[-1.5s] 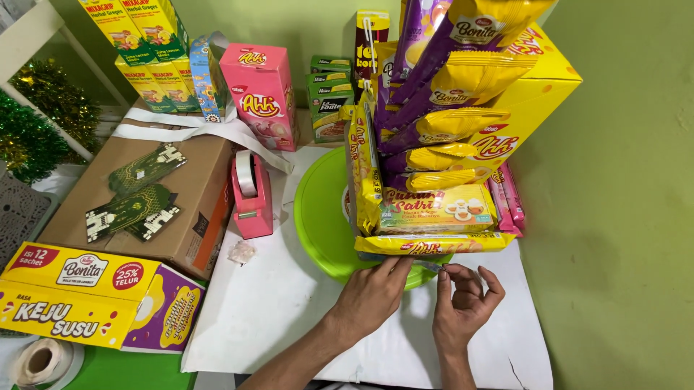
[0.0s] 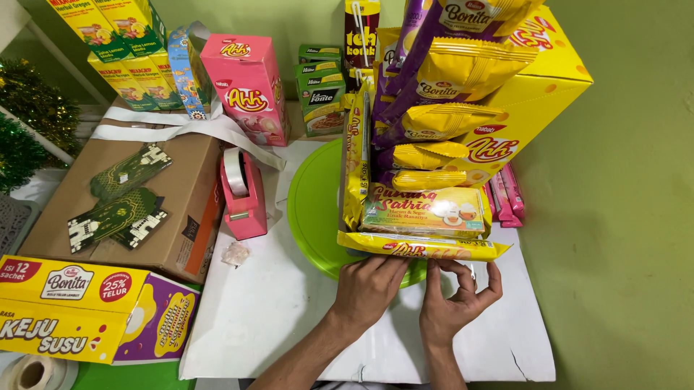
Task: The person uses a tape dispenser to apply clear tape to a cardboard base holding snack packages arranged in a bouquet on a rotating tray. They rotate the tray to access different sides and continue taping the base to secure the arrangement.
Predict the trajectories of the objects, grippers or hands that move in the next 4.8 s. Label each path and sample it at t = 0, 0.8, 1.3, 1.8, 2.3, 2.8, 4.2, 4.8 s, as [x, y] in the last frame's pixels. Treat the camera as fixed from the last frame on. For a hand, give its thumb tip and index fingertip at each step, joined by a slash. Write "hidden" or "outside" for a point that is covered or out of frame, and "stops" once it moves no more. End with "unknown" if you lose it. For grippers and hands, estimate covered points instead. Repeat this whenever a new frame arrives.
yellow snack package bouquet: [429, 152] [420, 137] stops
strip of clear tape: [447, 268] hidden hidden [430, 258] [420, 259] [414, 261] hidden hidden
left hand: [407, 260]/[404, 265] [399, 245]/[395, 249] [409, 247]/[401, 251] [408, 248]/[397, 251] [402, 250]/[395, 247] stops
right hand: [434, 264]/[487, 264] [425, 250]/[473, 245] [425, 252]/[473, 247] [445, 274]/[445, 263] [424, 275]/[434, 257] [420, 273]/[419, 264] [419, 260]/[445, 260] [418, 257]/[445, 256]

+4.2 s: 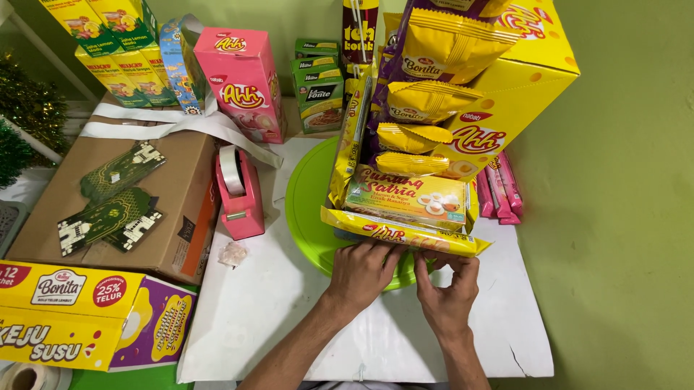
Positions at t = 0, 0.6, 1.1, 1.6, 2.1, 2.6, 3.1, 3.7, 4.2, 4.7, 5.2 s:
right hand: [420, 259]/[447, 258] [420, 255]/[446, 254] [419, 254]/[452, 253] [420, 256]/[454, 254] [425, 253]/[443, 237] [433, 256]/[441, 244] [412, 253]/[431, 227] [423, 248]/[421, 232] [432, 249]/[423, 238] [418, 249]/[420, 233] [427, 248]/[421, 232]

